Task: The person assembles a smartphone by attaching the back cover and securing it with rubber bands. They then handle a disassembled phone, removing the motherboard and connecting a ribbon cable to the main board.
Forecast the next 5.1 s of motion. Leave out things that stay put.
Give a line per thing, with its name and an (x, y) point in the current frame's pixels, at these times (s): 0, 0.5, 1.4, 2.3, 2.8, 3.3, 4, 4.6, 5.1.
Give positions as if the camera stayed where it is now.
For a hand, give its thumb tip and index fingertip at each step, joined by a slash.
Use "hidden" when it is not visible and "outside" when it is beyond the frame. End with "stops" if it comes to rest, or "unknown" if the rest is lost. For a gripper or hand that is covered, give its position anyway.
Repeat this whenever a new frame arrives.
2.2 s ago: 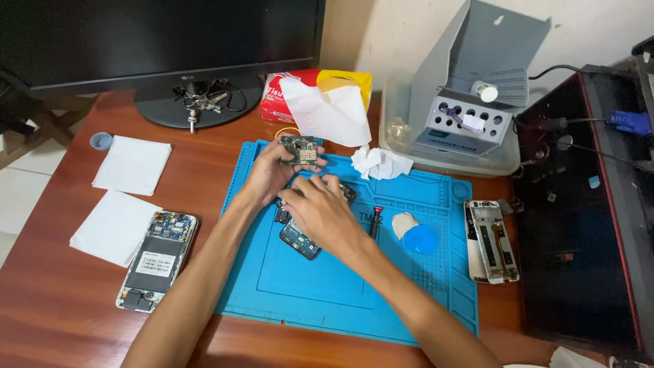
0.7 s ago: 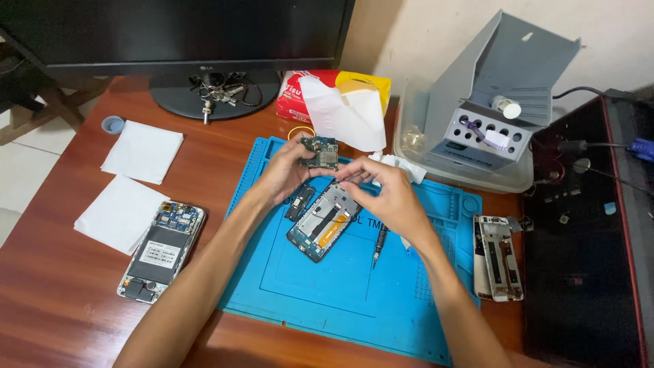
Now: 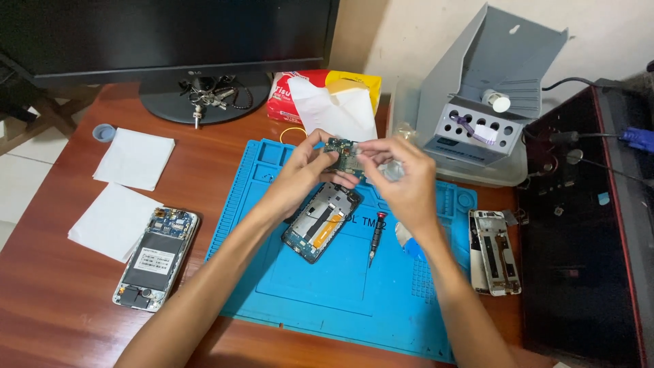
green phone motherboard: (342, 155) (342, 158) (348, 158) (352, 161) (349, 161) (357, 157) stops
left hand: (336, 154)/(347, 148) (339, 155)/(349, 152) (342, 155)/(348, 155) (347, 158)/(353, 160) (346, 160)/(349, 161) (350, 163)/(360, 152) (345, 159)/(352, 151) (351, 162)/(359, 150) (350, 160)/(358, 149)

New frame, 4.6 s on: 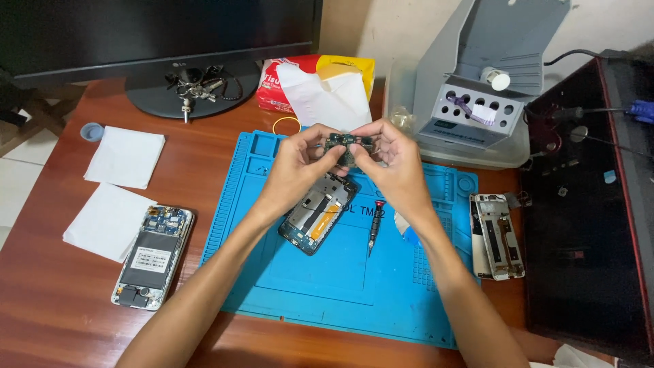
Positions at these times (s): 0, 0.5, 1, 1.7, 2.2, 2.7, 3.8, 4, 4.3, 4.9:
green phone motherboard: (348, 147) (347, 147) (345, 147) (323, 123) (325, 126) (320, 128) (331, 146) stops
tiny black camera module: hidden hidden hidden hidden (312, 203) (345, 168) (348, 157) (346, 158) (344, 160) hidden
left hand: (344, 150)/(352, 137) (342, 148)/(350, 137) (345, 150)/(350, 138) (315, 123)/(320, 112) (319, 127)/(323, 115) (318, 124)/(321, 112) (338, 162)/(345, 136) (337, 163)/(347, 136) (338, 164)/(348, 136) (339, 158)/(344, 135)
right hand: (352, 148)/(350, 131) (354, 148)/(352, 131) (349, 149)/(351, 132) (315, 205)/(307, 201) (314, 205)/(312, 202) (346, 177)/(345, 167) (358, 160)/(350, 156) (354, 162)/(347, 157) (355, 163)/(346, 158) (356, 156)/(351, 134)

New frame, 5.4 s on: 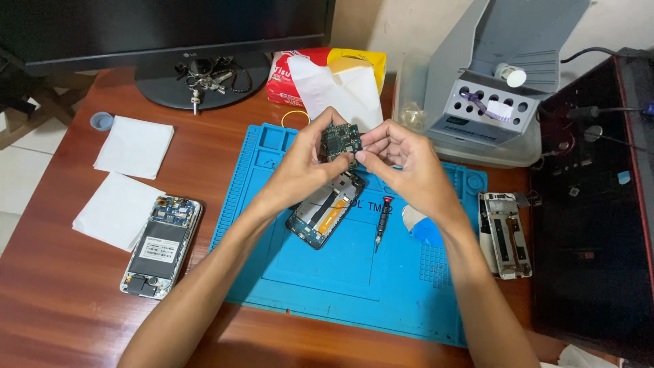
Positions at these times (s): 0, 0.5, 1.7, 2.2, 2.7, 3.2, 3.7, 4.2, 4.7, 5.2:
green phone motherboard: (342, 142) (345, 140) (351, 137) (351, 137) (346, 159) (366, 141) (362, 150) (362, 151) (363, 149) (371, 123)
phone display frame with orange ribbon cable: (326, 209) (326, 209) (326, 209) (326, 209) (326, 209) (326, 209) (326, 209) (326, 209) (329, 206) (346, 189)
left hand: (348, 154)/(350, 135) (351, 155)/(351, 114) (358, 149)/(361, 105) (358, 148)/(363, 107) (347, 142)/(363, 136) (325, 146)/(329, 141) (325, 172)/(331, 153) (320, 188)/(325, 140) (320, 187)/(324, 148) (328, 170)/(335, 154)
right hand: (360, 157)/(358, 141) (373, 144)/(362, 135) (364, 146)/(368, 119) (364, 143)/(359, 137) (365, 153)/(355, 141) (381, 144)/(377, 133) (379, 150)/(374, 138) (382, 150)/(373, 141) (384, 148)/(372, 140) (397, 131)/(393, 118)

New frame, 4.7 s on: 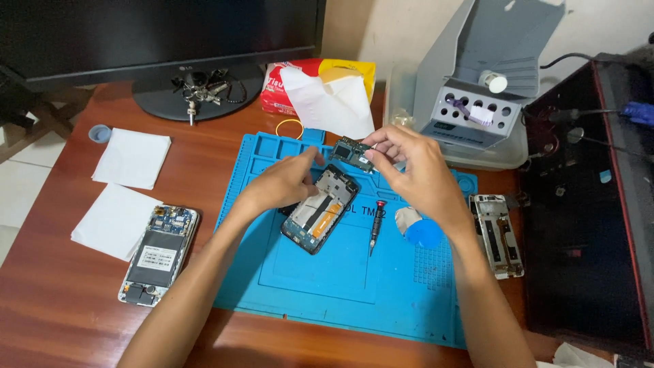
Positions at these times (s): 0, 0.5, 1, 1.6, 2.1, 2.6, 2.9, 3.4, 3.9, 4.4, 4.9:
green phone motherboard: (355, 154) (362, 130) (381, 112) (367, 129) (368, 140) (360, 149) (363, 147) (360, 152) stops
phone display frame with orange ribbon cable: (320, 209) (331, 192) (315, 154) (340, 179) (341, 176) (339, 183) (340, 179) (336, 182) stops
left hand: (315, 193)/(319, 155) (321, 176)/(328, 160) (307, 132)/(318, 117) (343, 167)/(354, 137) (347, 169)/(357, 139) (346, 171)/(357, 135) (346, 173)/(355, 134) (342, 176)/(356, 139) stops
right hand: (374, 153)/(363, 146) (387, 136)/(382, 125) (403, 120)/(403, 110) (386, 134)/(386, 123) (385, 135)/(383, 130) (380, 146)/(374, 143) (383, 143)/(377, 139) (379, 148)/(373, 148) stops

